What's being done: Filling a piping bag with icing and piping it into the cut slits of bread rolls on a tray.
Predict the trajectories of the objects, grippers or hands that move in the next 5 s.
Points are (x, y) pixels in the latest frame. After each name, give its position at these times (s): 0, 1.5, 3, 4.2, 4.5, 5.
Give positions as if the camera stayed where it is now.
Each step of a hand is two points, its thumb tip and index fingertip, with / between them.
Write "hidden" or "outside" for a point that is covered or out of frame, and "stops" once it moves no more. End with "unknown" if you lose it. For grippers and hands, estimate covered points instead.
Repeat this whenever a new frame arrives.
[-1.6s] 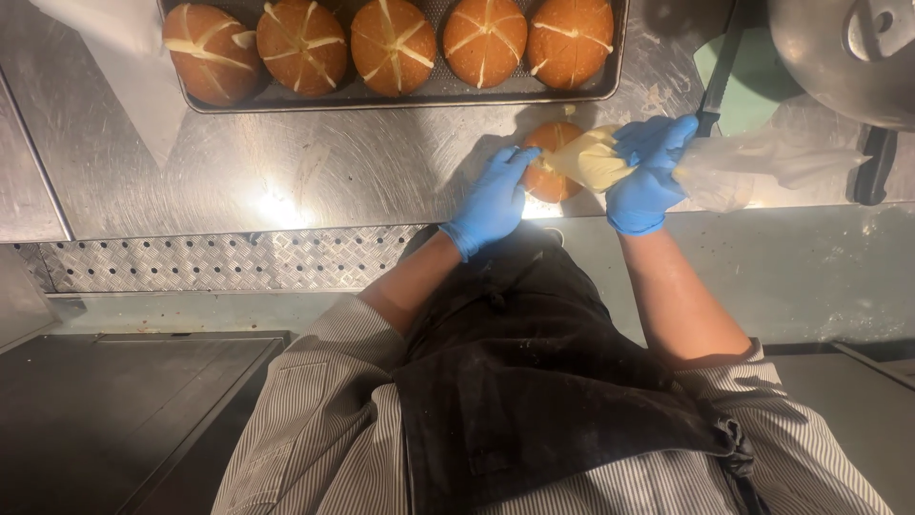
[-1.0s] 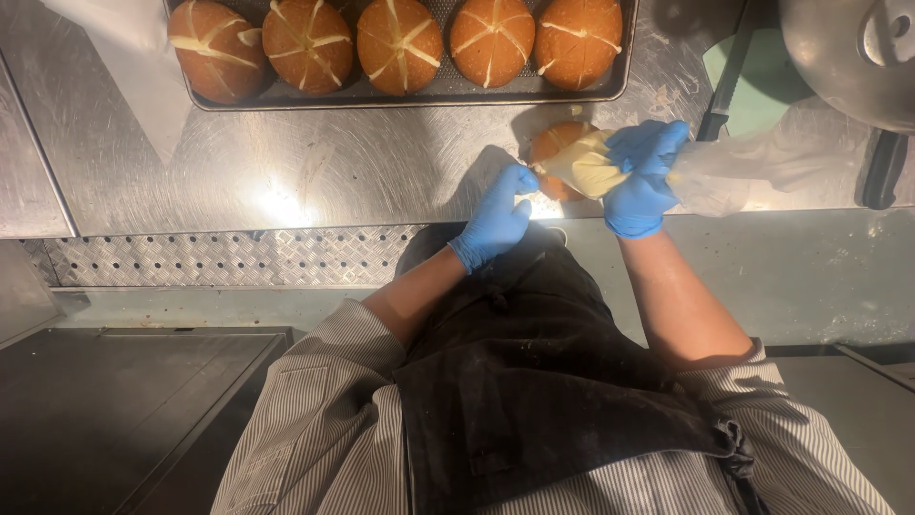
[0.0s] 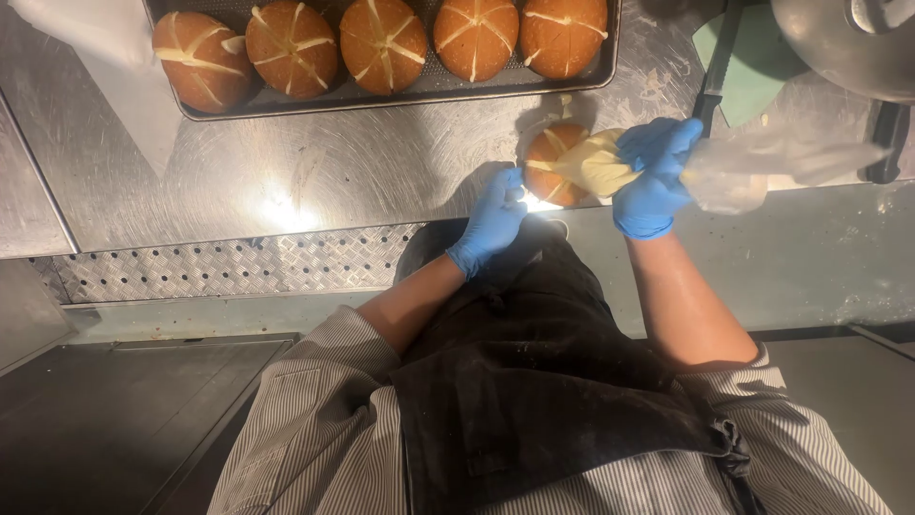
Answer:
piping bag of yellow icing: (606, 163) (676, 211) (660, 209) (661, 159) (641, 158) (614, 157)
scored round bread roll: (560, 163) outside outside hidden hidden hidden
scored round bread roll: hidden outside (492, 114) (543, 172) stops
left hand: (521, 203)/(521, 173) outside (491, 149)/(518, 92) (544, 211)/(535, 178) (548, 220)/(529, 158) (546, 217)/(530, 175)
right hand: (689, 125)/(654, 146) (757, 207)/(712, 171) (747, 205)/(693, 163) (753, 126)/(682, 114) (734, 124)/(688, 112) (691, 120)/(661, 119)

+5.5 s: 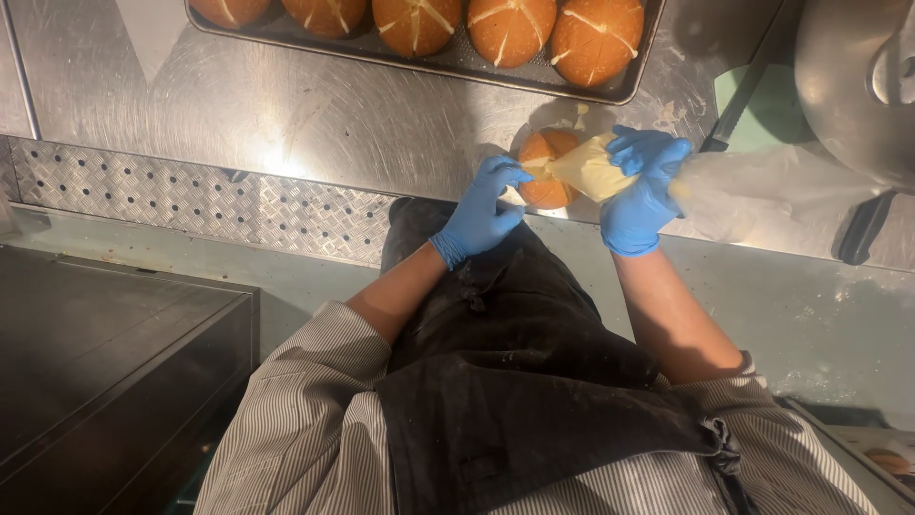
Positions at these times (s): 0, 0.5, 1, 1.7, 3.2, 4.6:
piping bag of yellow icing: (602, 167) (583, 161) (602, 174) (607, 179) (626, 181) (638, 194)
scored round bread roll: (550, 167) (551, 164) (554, 171) (578, 169) (588, 167) (593, 179)
left hand: (516, 211)/(528, 180) (512, 215)/(518, 187) (517, 168)/(541, 143) (522, 209)/(540, 186) (556, 157)/(588, 123) (544, 188)/(583, 172)
right hand: (675, 148)/(636, 161) (648, 131)/(614, 144) (666, 146)/(637, 155) (682, 152)/(648, 167) (700, 169)/(671, 176) (708, 182)/(677, 192)

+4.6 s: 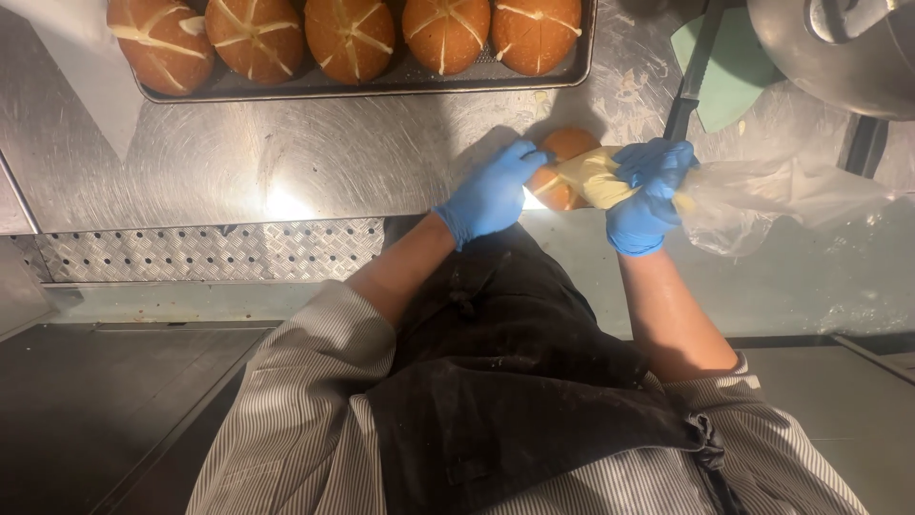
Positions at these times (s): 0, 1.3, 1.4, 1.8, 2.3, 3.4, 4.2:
piping bag of yellow icing: (606, 177) (608, 169) (608, 165) (611, 165) (704, 212) (663, 237) (643, 253)
scored round bread roll: (565, 167) (572, 166) (573, 163) (573, 163) (588, 169) outside outside
left hand: (515, 186)/(550, 163) (521, 188)/(549, 155) (518, 194)/(534, 156) (535, 213)/(541, 182) (571, 206)/(571, 190) outside outside
right hand: (673, 153)/(646, 167) (679, 151)/(651, 162) (680, 143)/(649, 161) (679, 148)/(643, 164) (864, 206)/(793, 221) (731, 232)/(692, 227) (704, 262)/(673, 239)

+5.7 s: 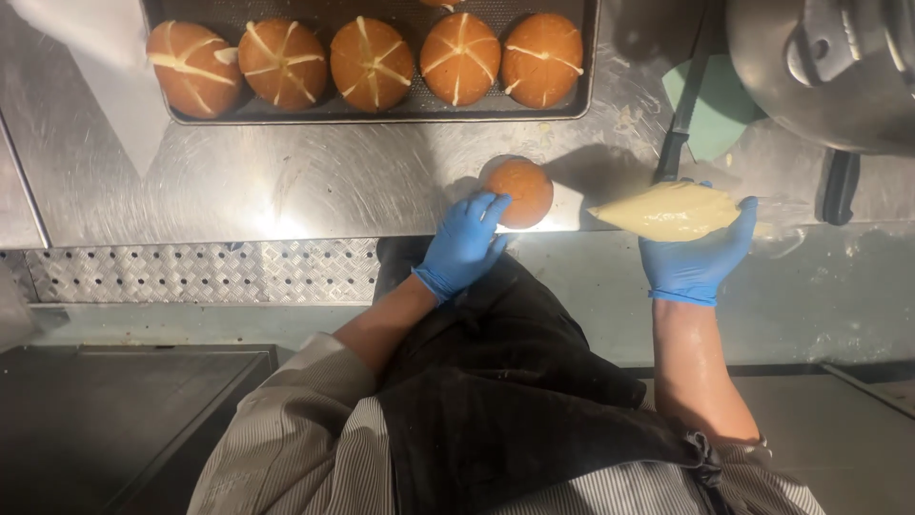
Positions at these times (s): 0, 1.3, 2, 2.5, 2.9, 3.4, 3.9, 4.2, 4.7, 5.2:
piping bag of yellow icing: (672, 212) (633, 193) (558, 193) (544, 191) (558, 192) (568, 192) (559, 187) (552, 189) (582, 187) (581, 186)
scored round bread roll: (518, 193) (520, 190) (516, 190) (520, 183) (520, 183) (534, 187) (531, 185) (533, 181) (544, 183) (544, 184)
left hand: (502, 239)/(506, 197) (506, 234)/(506, 197) (510, 241)/(501, 203) (506, 247)/(504, 215) (482, 221)/(491, 197) (494, 209)/(511, 179) (502, 227)/(509, 198) (507, 239)/(517, 214) (511, 194)/(528, 166) (506, 216)/(521, 181)
right hand: (755, 202)/(708, 184) (715, 167)/(670, 179) (595, 161)/(579, 168) (595, 160)/(576, 183) (616, 158)/(597, 177) (613, 163)/(602, 180) (612, 153)/(595, 175) (600, 151)/(584, 169) (640, 148)/(621, 169) (636, 151)/(620, 172)

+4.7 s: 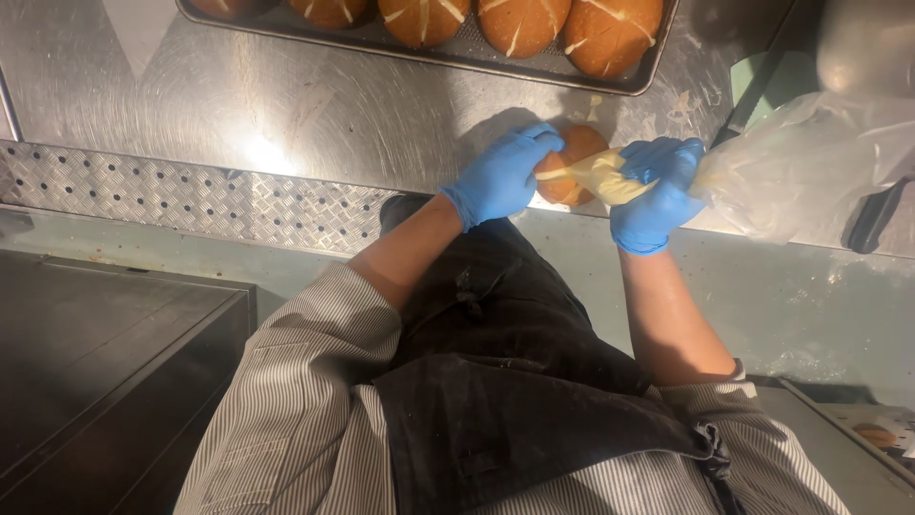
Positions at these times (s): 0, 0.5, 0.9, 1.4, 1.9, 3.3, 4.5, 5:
left hand: (535, 169)/(560, 142) (525, 191)/(549, 158) (518, 208)/(534, 185) (534, 177)/(561, 154) (531, 183)/(561, 140) (526, 182)/(555, 147) (546, 166)/(565, 152) (533, 185)/(553, 165)
right hand: (686, 146)/(660, 164) (681, 148)/(658, 167) (657, 144)/(637, 160) (695, 146)/(664, 158) (682, 151)/(661, 164) (671, 147)/(654, 162) (678, 155)/(657, 161) (672, 160)/(653, 170)

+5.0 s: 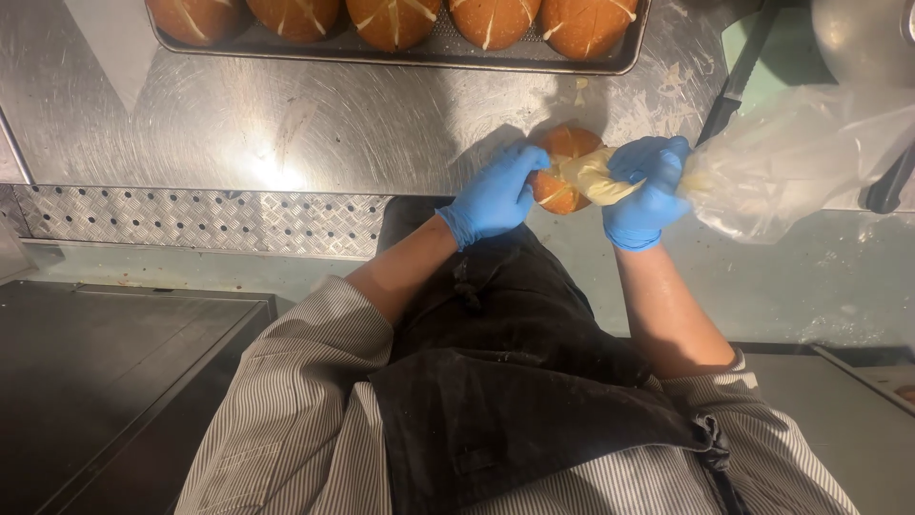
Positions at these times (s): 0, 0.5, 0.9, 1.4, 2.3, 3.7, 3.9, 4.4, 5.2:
piping bag of yellow icing: (603, 176) (593, 176) (669, 201) (704, 260) (666, 242) (623, 215) (649, 198) (771, 211) (731, 219)
scored round bread roll: (568, 170) (571, 170) (568, 179) (574, 174) outside outside outside hidden hidden
scored round bread roll: hidden hidden hidden hidden outside outside (482, 130) (572, 175) (582, 185)
left hand: (523, 187)/(541, 165) (513, 197)/(518, 182) (538, 194)/(544, 178) (548, 181)/(559, 145) outside outside (470, 98)/(497, 101) (565, 211)/(555, 175) (576, 222)/(563, 175)
right hand: (662, 149)/(644, 162) (647, 158)/(627, 166) (782, 171)/(739, 204) (796, 255)/(755, 249) (734, 254)/(702, 243) (693, 227)/(662, 199) (727, 202)/(694, 177) (902, 231)/(832, 185) (840, 192)/(776, 190)

